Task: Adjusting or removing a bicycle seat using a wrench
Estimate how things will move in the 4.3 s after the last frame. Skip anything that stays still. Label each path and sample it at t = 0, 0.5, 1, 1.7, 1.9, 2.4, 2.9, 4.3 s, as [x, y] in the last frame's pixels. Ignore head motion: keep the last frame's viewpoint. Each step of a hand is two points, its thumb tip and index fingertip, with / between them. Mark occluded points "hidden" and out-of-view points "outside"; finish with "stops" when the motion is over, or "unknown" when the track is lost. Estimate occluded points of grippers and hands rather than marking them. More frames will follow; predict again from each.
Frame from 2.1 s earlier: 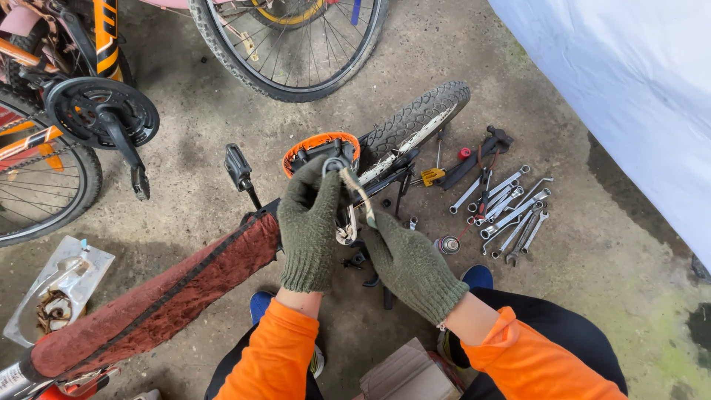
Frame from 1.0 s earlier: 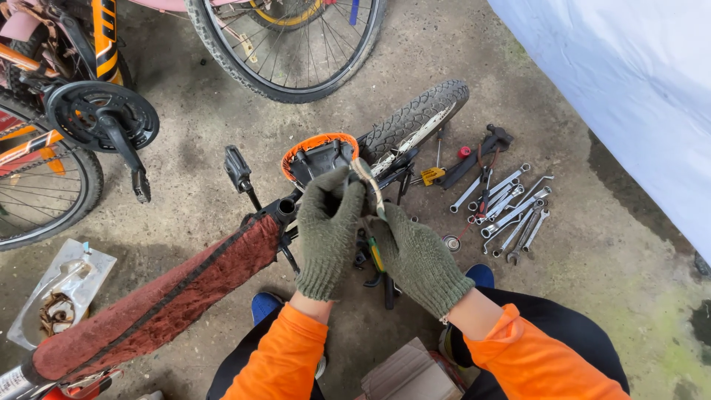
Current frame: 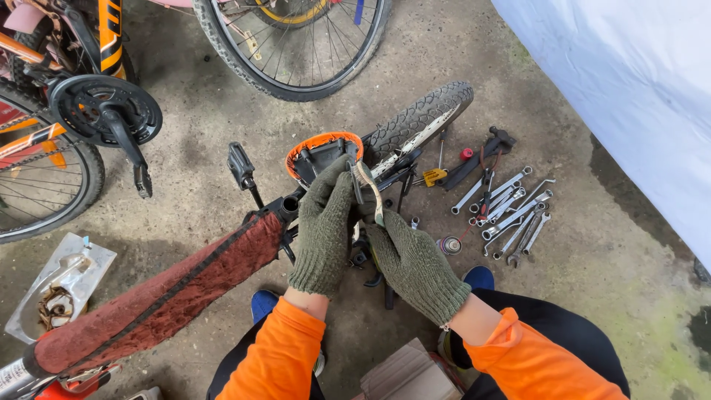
small dark seat clamp bracket: [355, 183] [351, 182] [348, 183] [356, 184] [360, 185] [362, 184] [342, 177] [372, 194]
left hand: [342, 178]/[341, 161] [340, 176]/[336, 151] [332, 178]/[346, 160] [338, 175]/[344, 156] [344, 178]/[344, 158] [347, 180]/[347, 161] [333, 179]/[322, 153] [365, 192]/[356, 160]
right hand: [374, 240]/[372, 217] [374, 244]/[375, 208] [374, 244]/[377, 212] [363, 257]/[372, 218] [372, 243]/[379, 207] [379, 244]/[380, 207] [376, 250]/[377, 208] [376, 241]/[378, 217]

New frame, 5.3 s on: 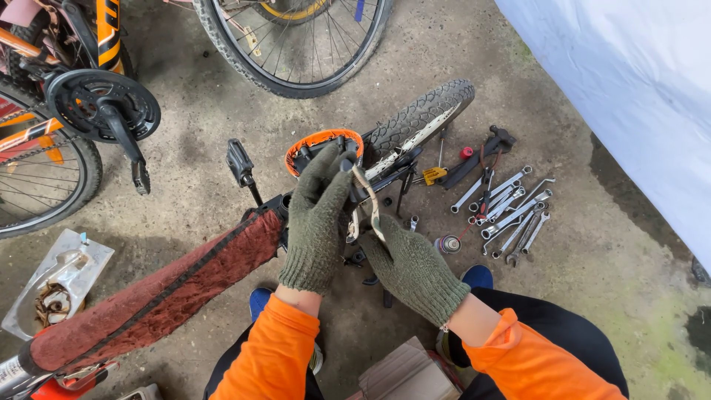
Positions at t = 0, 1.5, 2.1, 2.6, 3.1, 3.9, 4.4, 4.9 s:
old white toothbrush: [372, 197] [388, 191] [390, 191] [382, 195] [369, 201] [383, 195] [381, 195] [394, 180]
small dark seat clamp bracket: [350, 176] [379, 194] [380, 194] [368, 188] [344, 177] [370, 187] [362, 179] [346, 182]
left hand: [341, 175]/[328, 145] [374, 192]/[365, 158] [379, 191]/[366, 156] [364, 185]/[347, 148] [342, 172]/[326, 144] [363, 188]/[349, 154] [364, 179]/[348, 148] [329, 177]/[332, 146]
right hand: [362, 247]/[369, 222] [363, 233]/[370, 234] [363, 234]/[377, 224] [369, 249]/[371, 225] [364, 255]/[368, 217] [361, 229]/[366, 227] [373, 249]/[374, 218] [382, 219]/[389, 206]

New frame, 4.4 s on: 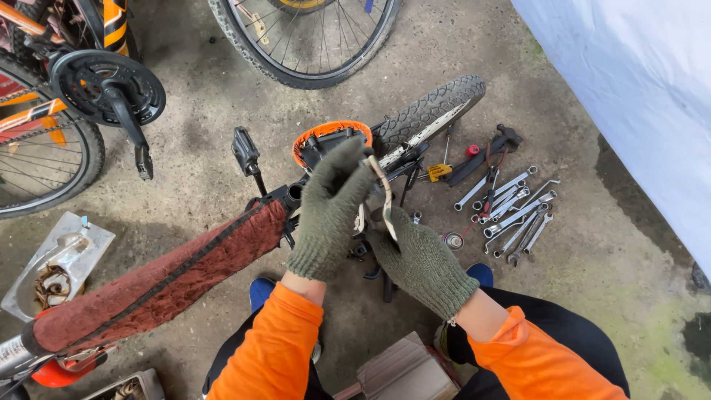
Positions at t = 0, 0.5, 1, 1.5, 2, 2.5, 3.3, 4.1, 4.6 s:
old white toothbrush: [387, 189] [400, 174] [404, 162] [415, 157] [424, 151] [422, 147] [436, 135] [404, 159] [389, 164]
orange and black bicycle saddle: [336, 156] [336, 156] [336, 156] [336, 156] [336, 156] [334, 162] [349, 137] [362, 233] [365, 248]
small dark seat clamp bracket: [369, 172] [352, 175] [375, 195] [383, 199] [388, 195] [386, 190] [396, 180] [369, 205] [363, 211]
left hand: [371, 173]/[355, 140] [335, 169]/[339, 138] [380, 197]/[368, 153] [333, 167]/[322, 148] [359, 209]/[334, 172] [324, 218]/[350, 220] [335, 168]/[321, 176] [335, 181]/[341, 173] [335, 168]/[360, 190]
right hand: [377, 243]/[379, 212] [387, 213]/[394, 200] [383, 220]/[394, 195] [395, 211]/[402, 204] [393, 191]/[408, 189] [395, 187]/[409, 186] [402, 180]/[413, 182] [388, 204]/[385, 205] [376, 212]/[389, 206]

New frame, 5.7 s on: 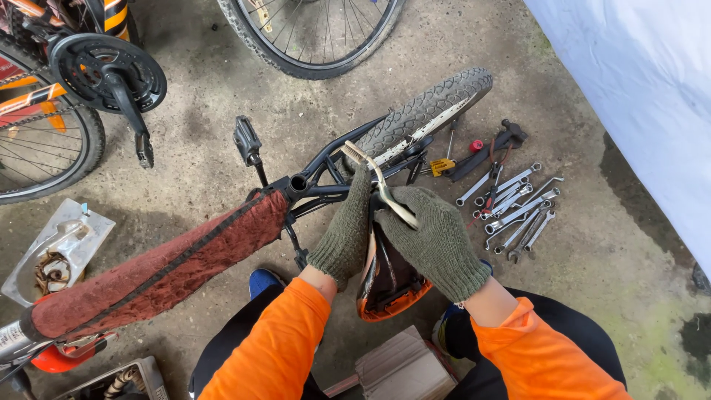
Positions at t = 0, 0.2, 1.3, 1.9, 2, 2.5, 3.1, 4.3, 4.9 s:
old white toothbrush: [380, 178] [374, 182] [400, 162] [398, 169] [409, 159] [409, 157] [395, 172] [395, 181] [394, 166]
orange and black bicycle saddle: [388, 264] [387, 264] [389, 256] [389, 255] [389, 253] [371, 234] [368, 232] [370, 231] [376, 211]
left hand: [386, 179]/[394, 165] [358, 221]/[367, 208] [389, 185]/[398, 168] [390, 189]/[388, 172] [381, 187]/[378, 172] [350, 162]/[347, 152] [346, 160]/[346, 151] [344, 157]/[334, 148] [382, 182]/[351, 162]
right hand: [384, 220]/[389, 195] [387, 225]/[384, 191] [393, 214]/[396, 183] [392, 214]/[398, 183] [392, 212]/[404, 178] [371, 243]/[395, 182] [385, 238]/[401, 201] [383, 239]/[408, 201] [392, 209]/[409, 178]

